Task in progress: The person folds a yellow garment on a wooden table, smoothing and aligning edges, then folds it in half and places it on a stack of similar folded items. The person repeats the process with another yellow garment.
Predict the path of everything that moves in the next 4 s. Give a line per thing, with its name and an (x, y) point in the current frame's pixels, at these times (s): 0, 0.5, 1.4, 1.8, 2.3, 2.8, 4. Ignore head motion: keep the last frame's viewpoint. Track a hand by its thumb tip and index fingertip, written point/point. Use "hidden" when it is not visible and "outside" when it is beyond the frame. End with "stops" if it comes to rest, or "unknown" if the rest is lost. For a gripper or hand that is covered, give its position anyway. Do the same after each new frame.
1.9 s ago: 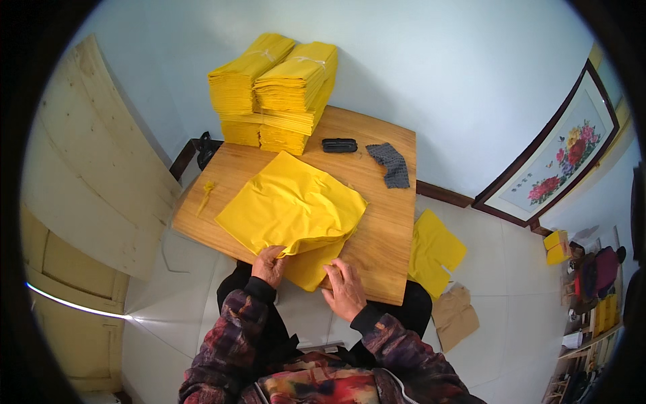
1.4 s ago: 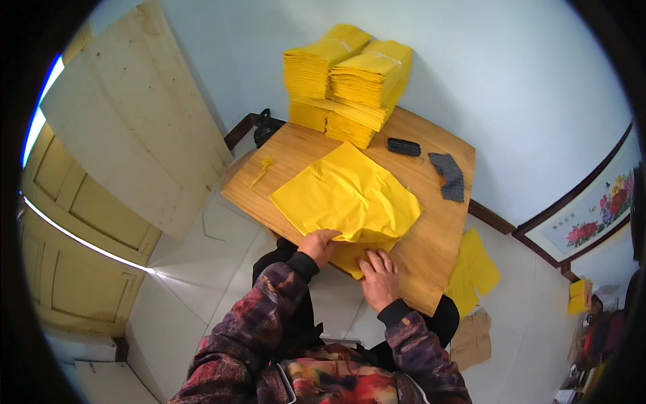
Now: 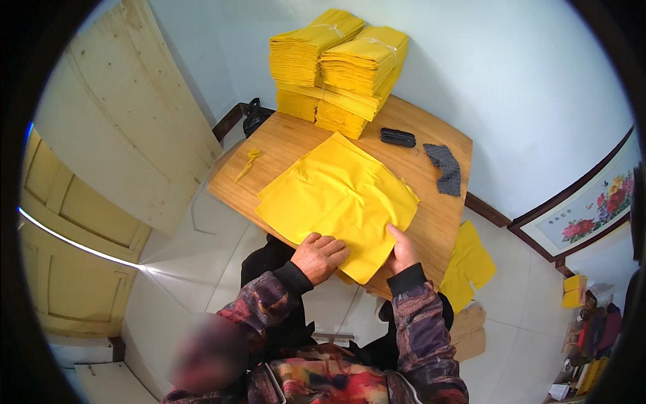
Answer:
bunch of wrinkled yellow fabric sheets: (343, 204) (345, 205) (474, 218) (368, 241) (356, 248) (384, 242) (396, 219)
left hand: (334, 261)/(347, 250) (307, 240)/(319, 223) (379, 250)/(394, 234) (335, 219)/(360, 217) (288, 216)/(319, 205) (332, 235)/(333, 230) (383, 196)/(390, 189)
right hand: (390, 223)/(381, 216) (390, 225)/(382, 216) (511, 229)/(507, 211) (415, 303)/(403, 289) (405, 307)/(394, 296) (403, 295)/(394, 275) (432, 256)/(444, 233)

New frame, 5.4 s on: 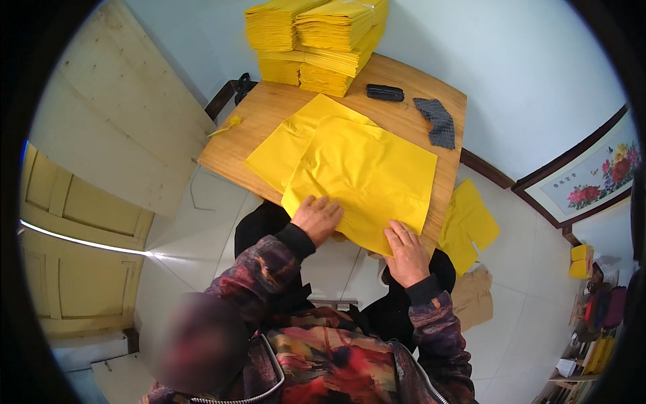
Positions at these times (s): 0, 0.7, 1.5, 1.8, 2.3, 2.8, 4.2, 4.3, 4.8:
left hand: (334, 220)/(338, 211) (293, 193)/(300, 188) (301, 180)/(293, 183) (306, 184)/(300, 174) (365, 224)/(356, 213) (363, 234)/(360, 218) (354, 226)/(354, 210) (352, 218)/(353, 200) (347, 215)/(350, 197)
right hand: (389, 254)/(387, 230) (396, 235)/(399, 233) (404, 225)/(401, 222) (404, 224)/(400, 219) (403, 226)/(398, 222) (402, 226)/(397, 223) (360, 230)/(372, 217) (362, 227)/(371, 216) (370, 222)/(378, 211)

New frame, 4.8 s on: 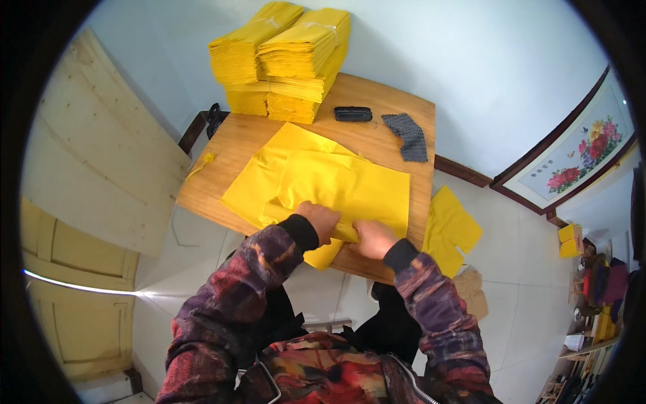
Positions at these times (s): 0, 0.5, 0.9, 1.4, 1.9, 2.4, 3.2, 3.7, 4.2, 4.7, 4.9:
bunch of wrinkled yellow fabric sheets: (343, 198) (343, 200) (347, 203) (350, 242) (334, 268) (306, 280) (289, 275) (296, 267) (288, 281) (295, 273) (299, 267)
left hand: (328, 242)/(329, 224) (333, 233)/(335, 220) (338, 227)/(337, 227) (334, 238)/(339, 226) (314, 257)/(314, 250) (290, 285)/(301, 262) (299, 279)/(301, 275) (310, 276)/(309, 273) (301, 290)/(301, 283) (308, 282)/(304, 279) (307, 277)/(306, 274)
right hand: (352, 246)/(358, 234) (359, 243)/(363, 230) (360, 250)/(365, 238) (358, 264)/(367, 246) (344, 291)/(345, 269) (336, 298)/(334, 274) (319, 317)/(315, 300) (324, 317)/(324, 299) (323, 321)/(324, 301) (323, 323)/(322, 306) (322, 317)/(326, 301)

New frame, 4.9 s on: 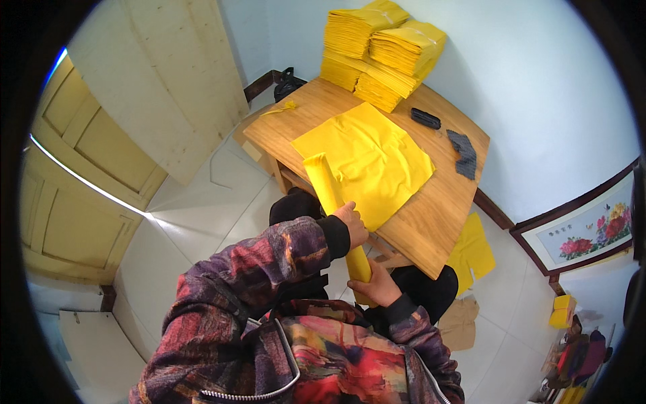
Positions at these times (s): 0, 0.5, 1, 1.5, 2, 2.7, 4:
bunch of wrinkled yellow fabric sheets: (345, 228) (371, 216) (359, 212) (364, 207) (374, 238) (375, 232) (396, 212)
left hand: (350, 239)/(349, 236) (338, 214)/(352, 217) (356, 227)/(379, 217) (370, 242)/(372, 218) (355, 249)/(360, 231) (355, 233)/(362, 224) (391, 206)/(400, 204)
right hand: (349, 282)/(356, 269) (364, 269)/(361, 255) (356, 273)/(349, 260) (367, 250)/(357, 235) (443, 217)/(434, 202) (435, 242)/(432, 227) (428, 235)/(431, 224)

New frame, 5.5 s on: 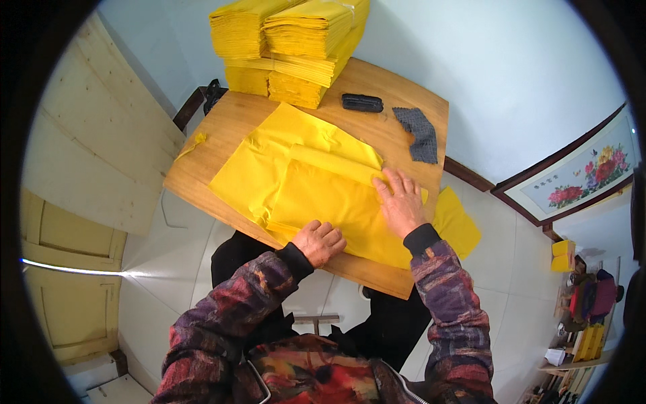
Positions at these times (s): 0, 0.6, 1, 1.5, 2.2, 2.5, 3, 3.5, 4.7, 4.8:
bunch of wrinkled yellow fabric sheets: (341, 205) (349, 186) (349, 184) (345, 186) (348, 184) (348, 184) (353, 184) (356, 183) (340, 200) (339, 200)
left hand: (333, 247)/(339, 240) (329, 249)/(336, 242) (328, 250)/(334, 243) (327, 251)/(334, 244) (329, 248)/(334, 242) (328, 248)/(334, 242) (330, 244)/(333, 240) (331, 234)/(333, 232) (303, 255)/(315, 245) (303, 254)/(314, 245)
right hand: (386, 201)/(379, 182) (380, 199)/(380, 181) (383, 194)/(386, 173) (373, 159)/(380, 141) (367, 184)/(372, 163) (368, 177)/(376, 157) (385, 213)/(391, 192) (412, 270)/(418, 259) (401, 175)/(413, 149) (399, 172)/(410, 146)

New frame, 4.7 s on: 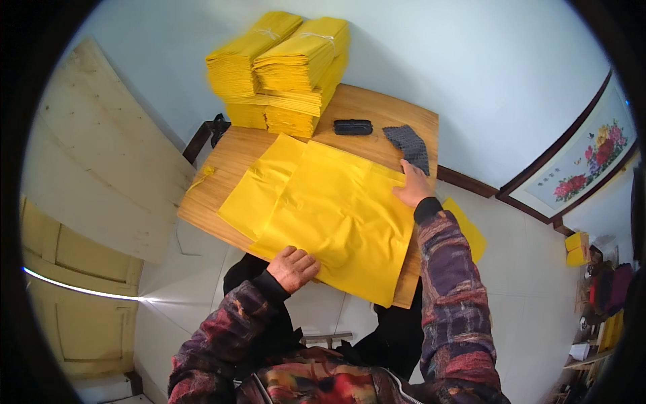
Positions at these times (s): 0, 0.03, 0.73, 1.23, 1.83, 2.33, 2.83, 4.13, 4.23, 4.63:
bunch of wrinkled yellow fabric sheets: (338, 220) (338, 220) (354, 226) (349, 228) (346, 221) (343, 224) (342, 221) (338, 213) stops
left hand: (306, 272)/(316, 263) (306, 272)/(316, 262) (307, 183)/(311, 181) (322, 142)/(347, 131) (296, 283)/(311, 261) (308, 288)/(312, 264) (306, 283)/(314, 266) (293, 250)/(288, 251) (292, 249)/(287, 250) (291, 244)/(285, 244)
right hand: (396, 191)/(405, 165) (394, 188)/(403, 163) (396, 285)/(396, 273) (322, 293)/(320, 287) (311, 273)/(305, 268) (365, 308)/(370, 287) (383, 288)/(385, 260) (402, 240)/(404, 236) (404, 239)/(406, 235) (399, 228)/(406, 226)

